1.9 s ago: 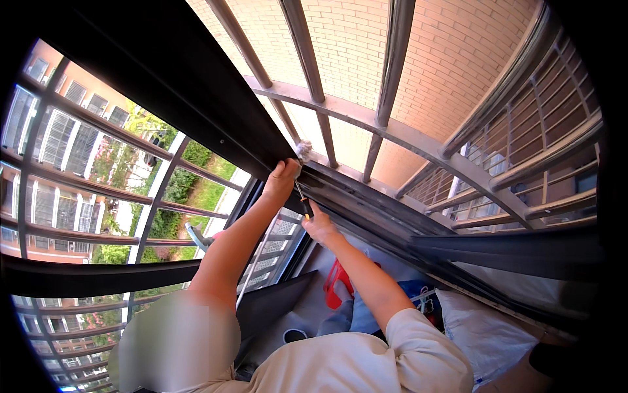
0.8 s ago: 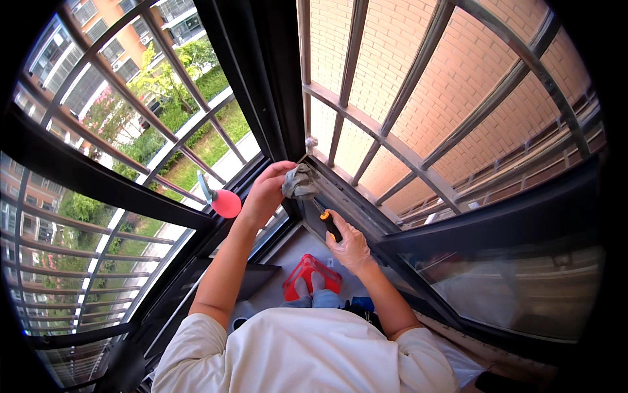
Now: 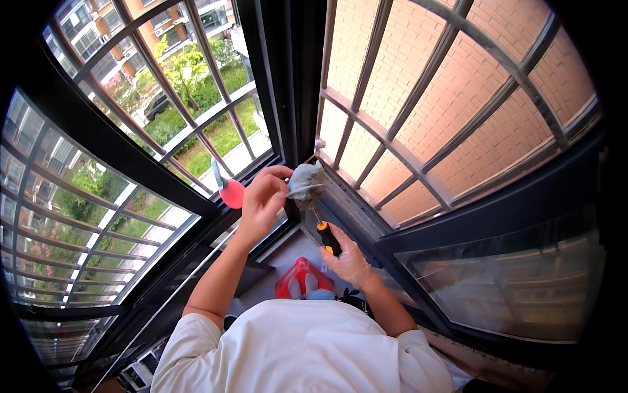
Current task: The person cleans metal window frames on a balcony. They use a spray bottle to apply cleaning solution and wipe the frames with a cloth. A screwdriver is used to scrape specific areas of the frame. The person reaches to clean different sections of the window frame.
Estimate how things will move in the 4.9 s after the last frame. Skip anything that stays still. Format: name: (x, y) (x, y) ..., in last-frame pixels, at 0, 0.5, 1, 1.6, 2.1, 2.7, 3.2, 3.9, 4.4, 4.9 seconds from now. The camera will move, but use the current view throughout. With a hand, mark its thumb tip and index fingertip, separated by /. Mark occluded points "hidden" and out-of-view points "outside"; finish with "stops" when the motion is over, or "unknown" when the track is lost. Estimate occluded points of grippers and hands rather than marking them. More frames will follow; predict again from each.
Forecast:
black and orange screwdriver: (323, 227) (341, 191) (360, 153) outside hidden hidden hidden hidden hidden hidden
gray cleaning cloth: (307, 184) (322, 144) (357, 88) hidden hidden hidden hidden hidden hidden hidden
left hand: (288, 190)/(282, 192) (329, 142)/(324, 122) (350, 86)/(360, 56) outside outside outside outside outside outside outside
right hand: (320, 249)/(325, 222) (335, 216)/(345, 188) (342, 184)/(354, 151) outside unknown

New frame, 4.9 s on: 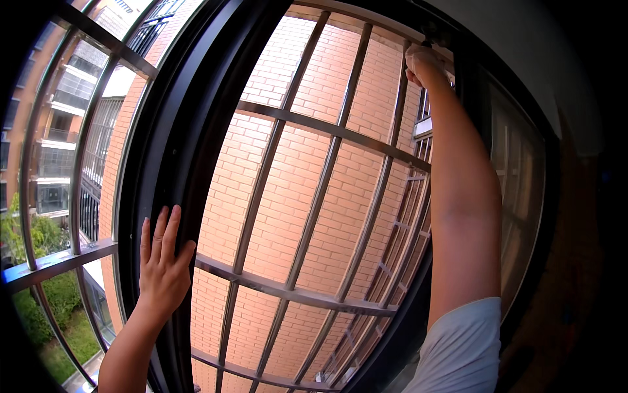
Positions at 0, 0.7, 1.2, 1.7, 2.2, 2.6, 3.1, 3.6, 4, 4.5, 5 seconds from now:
black and orange screwdriver: (428, 43) (422, 38) (399, 22) (366, 8) (320, 1) (410, 36) (438, 51) (445, 63) (453, 125) (400, 298) (381, 349)
gray cleaning cloth: (437, 32) (411, 21) (379, 9) outside outside (392, 15) (441, 40) (439, 40) (440, 73) (369, 287) (348, 361)
left hand: (180, 251)/(185, 248) (180, 251)/(185, 249) (181, 252)/(185, 250) (183, 253)/(186, 250) (186, 254)/(187, 254) (178, 250)/(182, 252) (179, 248)/(183, 252) (177, 245)/(179, 252) (172, 245)/(181, 244) (392, 296)/(337, 242) (341, 369)/(335, 333)
right hand: (411, 49)/(408, 62) (421, 45)/(427, 42) (407, 34)/(408, 22) (384, 29)/(377, 5) (335, 29)/outside (427, 71)/(416, 45) (435, 67)/(439, 67) (439, 76)/(445, 69) (450, 155)/(462, 128) (404, 311)/(416, 300) (386, 354)/(393, 346)

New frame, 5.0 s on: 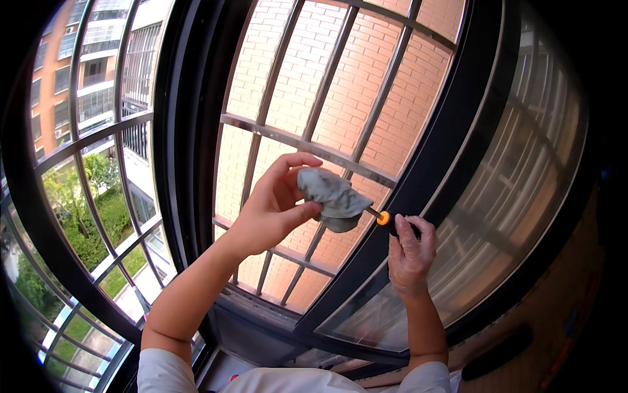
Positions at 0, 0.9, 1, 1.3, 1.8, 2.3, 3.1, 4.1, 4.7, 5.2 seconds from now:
black and orange screwdriver: (385, 219) (351, 258) (351, 258) (358, 260) (349, 264) (418, 144) outside hidden hidden hidden
gray cleaning cloth: (334, 198) (323, 220) (326, 223) (338, 220) (323, 221) (395, 67) hidden hidden hidden hidden
left hand: (325, 207)/(324, 159) (327, 213)/(335, 194) (330, 217)/(338, 195) (342, 213)/(336, 197) (335, 222)/(331, 206) (222, 131)/(219, 110) (196, 109)/(206, 96) (199, 111)/(207, 101) (201, 112)/(208, 104) (205, 111)/(209, 107)
right hand: (391, 231)/(396, 214) (353, 282)/(359, 255) (354, 282)/(360, 256) (358, 286)/(362, 260) (351, 292)/(354, 265) (414, 187)/(425, 147) outside outside outside outside

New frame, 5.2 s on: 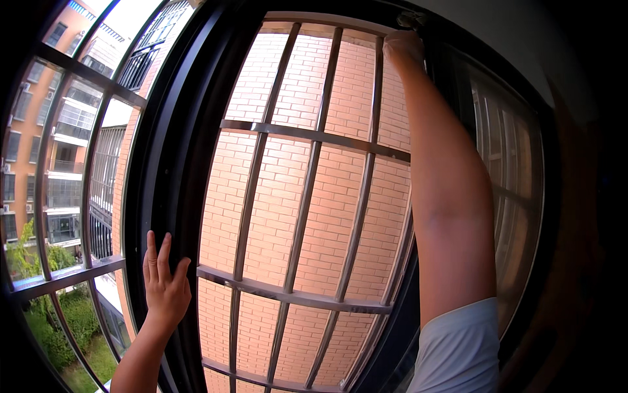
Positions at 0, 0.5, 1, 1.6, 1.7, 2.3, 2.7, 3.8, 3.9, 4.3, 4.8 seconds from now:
black and orange screwdriver: hidden (334, 13) (290, 10) (277, 10) (275, 9) (267, 18) (247, 54) (186, 213) stops
gray cleaning cloth: (410, 19) (339, 1) outside outside outside outside (243, 23) (185, 170) (186, 168) (180, 137) (190, 141)
left hand: (177, 267)/(181, 262) (178, 268)/(183, 265) (182, 270)/(186, 265) (186, 271)/(188, 270) (183, 271)/(186, 269) (182, 273)/(186, 269) (176, 270)/(180, 264) (168, 174)/(189, 149) (168, 176)/(186, 150) (182, 124)/(180, 115) (175, 141)/(185, 131)
right hand: (394, 46)/(394, 45) (315, 31)/(336, 23) (262, 26)/(295, 10) (271, 15)/(283, 6) (268, 18)/(280, 6) (255, 31)/(266, 21) (246, 75)/(252, 59) (190, 244)/(199, 212) stops

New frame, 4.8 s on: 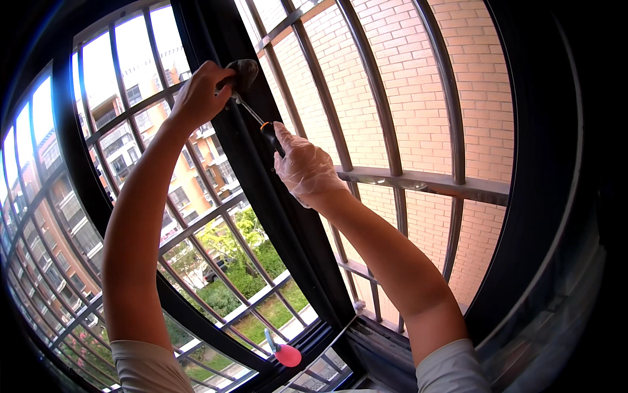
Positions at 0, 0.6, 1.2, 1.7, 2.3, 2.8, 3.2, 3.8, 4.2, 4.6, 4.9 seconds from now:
black and orange screwdriver: (267, 128) (266, 115) (245, 86) (253, 86) (230, 27) outside outside outside (240, 20) (253, 89) (295, 191)
gray cleaning cloth: (241, 76) (244, 75) (229, 61) (229, 62) (211, 13) outside outside outside (212, 11) (232, 63) (275, 159)
left hand: (229, 85)/(232, 73) (233, 91)/(233, 68) (266, 146)/(250, 138) (261, 137)/(253, 122) (269, 140)/(232, 118) (270, 145)/(245, 119) unknown
right hand: (278, 155)/(281, 124) (275, 143)/(281, 114) (253, 111)/(261, 89) (261, 104)/(271, 83) (239, 48)/(244, 41) outside outside outside (250, 35)/(246, 11) (270, 115)/(269, 87) (310, 220)/(310, 186)

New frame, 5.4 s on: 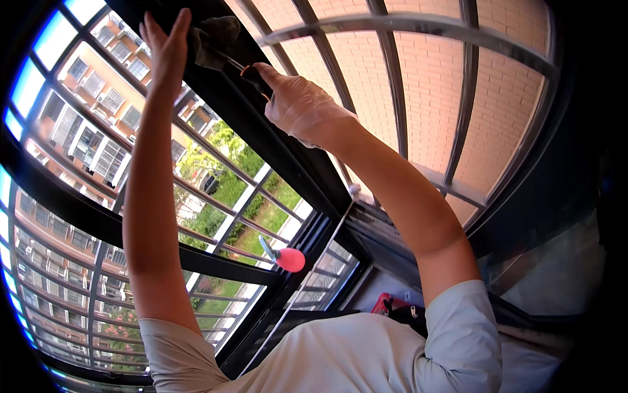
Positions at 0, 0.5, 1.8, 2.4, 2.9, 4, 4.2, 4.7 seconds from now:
black and orange screwdriver: (247, 72) (326, 178) (351, 215) (363, 228) (352, 189) (364, 217) (372, 217) (380, 227)
gray cleaning cloth: (214, 41) (301, 154) (334, 193) (348, 211) (347, 213) (347, 211) (347, 209) (340, 221)
left hand: (194, 12)/(146, 14) (207, 30)/(155, 16) (333, 203)/(331, 198) (349, 227)/(345, 215) (337, 245)/(338, 241) (345, 223)/(346, 224) (344, 226)/(345, 226) (333, 231)/(333, 226)
right hand: (275, 108)/(269, 72) (337, 195)/(333, 173) (353, 222)/(354, 212) (365, 234)/(370, 229) (344, 194)/(348, 192) (357, 215)/(357, 213) (369, 214)/(369, 212) (403, 222)/(402, 221)

